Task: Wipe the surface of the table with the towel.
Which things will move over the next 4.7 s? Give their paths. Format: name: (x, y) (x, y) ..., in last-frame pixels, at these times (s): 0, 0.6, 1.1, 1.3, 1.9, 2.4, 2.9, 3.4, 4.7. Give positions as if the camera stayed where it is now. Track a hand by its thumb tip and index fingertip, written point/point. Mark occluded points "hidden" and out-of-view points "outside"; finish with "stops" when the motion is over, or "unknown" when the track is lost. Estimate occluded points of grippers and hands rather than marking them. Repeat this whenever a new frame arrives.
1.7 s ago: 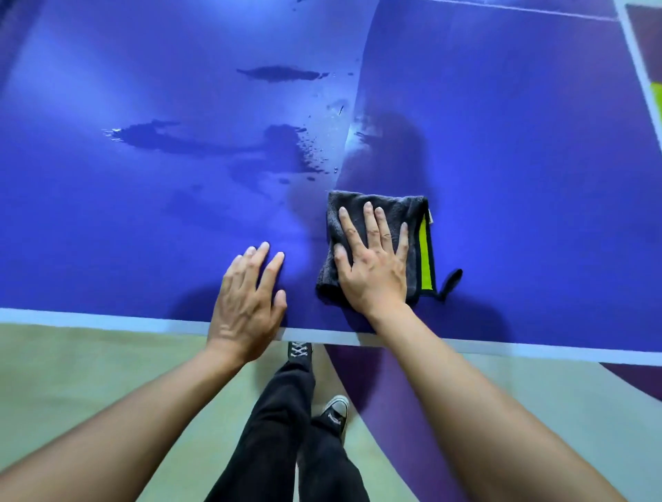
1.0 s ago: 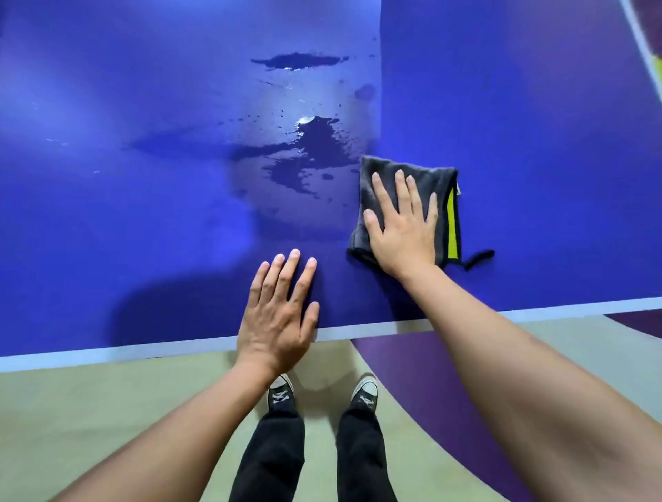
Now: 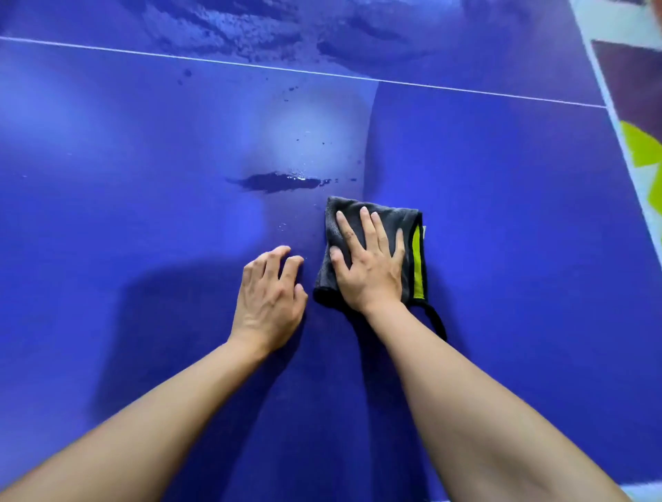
gray and yellow towel: (371, 254) (377, 109) (376, 110) (434, 119) (571, 142) (382, 144) (610, 187) (589, 200) (638, 269)
left hand: (293, 287)/(293, 266) (349, 223)/(351, 196) (420, 242)/(414, 217) (432, 241)/(427, 209) (429, 239)/(423, 210) (431, 239)/(420, 216) (434, 237)/(423, 211) (424, 271)/(412, 243) (413, 370)/(399, 334)
right hand: (336, 248)/(344, 215) (348, 101)/(351, 76) (353, 102)/(356, 78) (413, 109)/(415, 86) (550, 127)/(560, 111) (359, 152)/(352, 125) (590, 179)/(601, 163) (561, 197)/(569, 173) (623, 264)/(630, 241)

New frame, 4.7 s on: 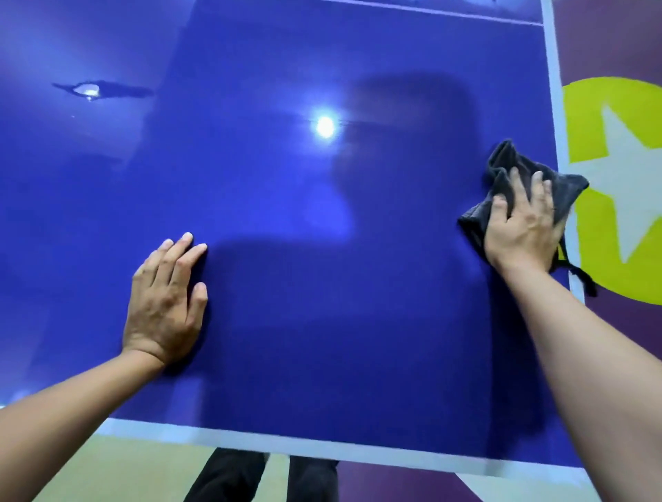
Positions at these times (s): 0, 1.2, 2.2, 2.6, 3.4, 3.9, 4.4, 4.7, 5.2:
gray and yellow towel: (522, 205) (238, 220) (290, 262) (158, 287) (513, 364) (155, 363) (210, 381) (443, 395) (511, 426)
left hand: (198, 282)/(198, 246) (168, 345)/(179, 307) (118, 406)/(129, 359) (131, 442)/(128, 392) (139, 438)/(117, 386) (50, 468)/(56, 410) (123, 481)/(135, 418) (266, 468)/(284, 414) (273, 468)/(281, 420)
right hand: (501, 196)/(519, 170) (211, 224)/(213, 184) (262, 263)/(284, 228) (132, 297)/(136, 256) (485, 354)/(513, 325) (120, 376)/(129, 329) (182, 391)/(187, 345) (419, 392)/(436, 354) (485, 416)/(517, 390)

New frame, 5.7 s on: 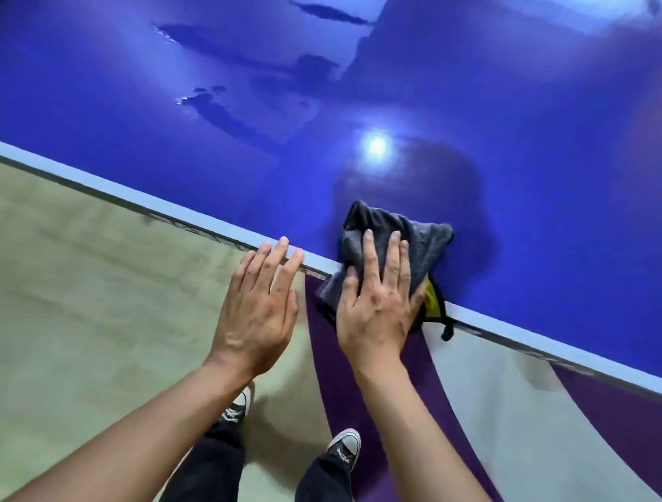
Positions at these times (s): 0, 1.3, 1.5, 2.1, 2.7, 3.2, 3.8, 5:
gray and yellow towel: (386, 267) (266, 188) (314, 108) outside outside (304, 51) (205, 160) (283, 17)
left hand: (290, 290)/(294, 253) (189, 129)/(203, 131) (227, 82)/(237, 83) outside outside outside (102, 148)/(127, 133) outside
right hand: (356, 271)/(375, 236) (238, 179)/(269, 149) (289, 95)/(316, 73) outside outside (284, 42)/(301, 19) (178, 149)/(202, 118) (260, 5)/outside

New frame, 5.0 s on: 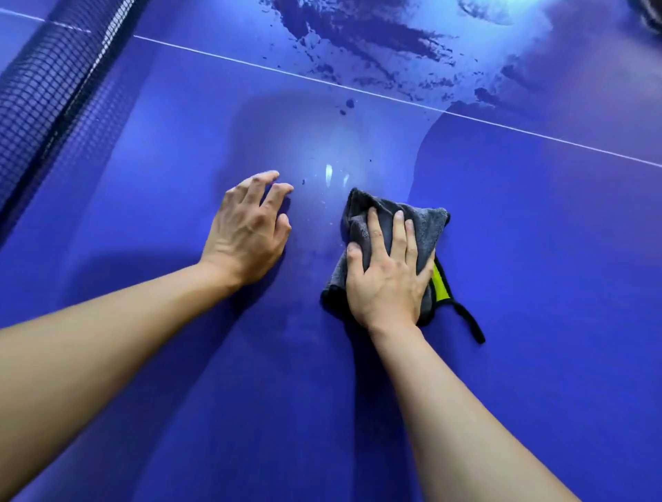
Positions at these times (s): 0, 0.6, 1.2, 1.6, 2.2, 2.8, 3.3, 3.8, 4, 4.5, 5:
gray and yellow towel: (390, 259) (407, 127) (357, 204) (333, 311) outside (281, 434) (332, 213) (356, 111) (343, 126) (238, 342) outside
left hand: (278, 215)/(279, 192) (272, 191)/(273, 160) (270, 190)/(273, 161) (212, 302)/(212, 260) outside (138, 406)/(139, 370) (179, 211)/(178, 179) (175, 214)/(175, 179) (177, 215)/(176, 181) (140, 276)/(140, 234) outside/(11, 485)
right hand: (356, 246)/(377, 211) (381, 114)/(395, 94) (328, 192)/(335, 161) (298, 301)/(310, 259) outside (235, 423)/(246, 369) (303, 199)/(315, 167) (327, 97)/(340, 77) (312, 115)/(322, 90) (192, 337)/(202, 287) outside

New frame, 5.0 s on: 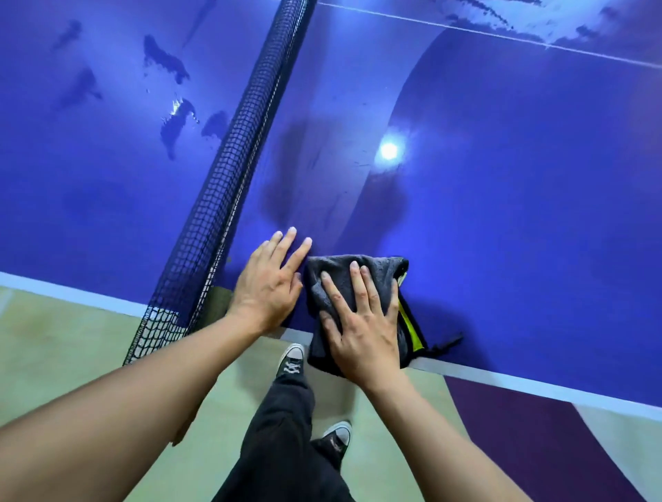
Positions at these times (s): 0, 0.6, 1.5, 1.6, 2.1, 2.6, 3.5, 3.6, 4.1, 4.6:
gray and yellow towel: (360, 314) (369, 200) (269, 242) (272, 252) (303, 131) (316, 115) (388, 52) (354, 52) (354, 34) (426, 61)
left hand: (296, 273)/(302, 244) (288, 272)/(299, 242) (207, 232)/(224, 209) (214, 225)/(230, 209) (262, 221)/(269, 217) (299, 232)/(300, 212) (320, 126)/(313, 109) stops
right hand: (327, 314)/(331, 277) (341, 189)/(351, 163) (239, 228)/(253, 198) (238, 249)/(251, 219) (280, 135)/(282, 110) (289, 122)/(290, 100) (368, 37)/(383, 22) (332, 45)/(340, 23) (338, 26)/(342, 8) (403, 51)/(418, 32)

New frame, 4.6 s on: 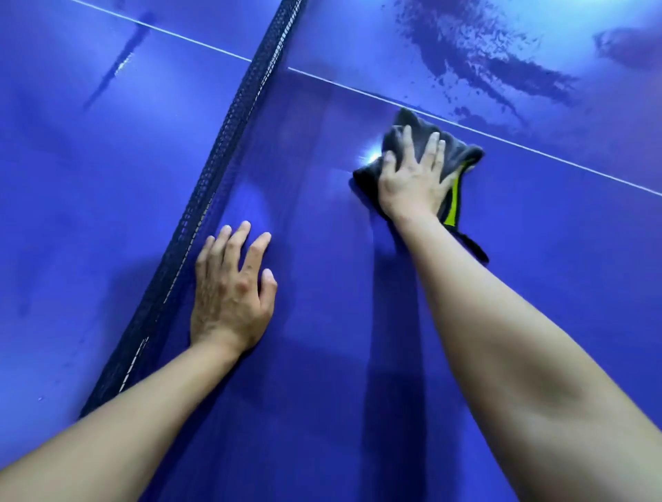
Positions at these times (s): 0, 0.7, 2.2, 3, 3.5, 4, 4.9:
gray and yellow towel: (419, 171) (409, 175) (333, 124) (522, 202) (647, 279) (495, 251) (256, 237)
left hand: (263, 269)/(259, 236) (351, 321)/(354, 282) (262, 326)/(261, 282) (393, 350)/(377, 308) (433, 376)/(422, 329) (274, 383)/(262, 331) (254, 441)/(242, 385)
right hand: (391, 157)/(413, 130) (392, 169)/(404, 139) (309, 115)/(324, 85) (510, 194)/(521, 166) (632, 264)/(646, 244) (470, 240)/(488, 210) (227, 243)/(232, 202)

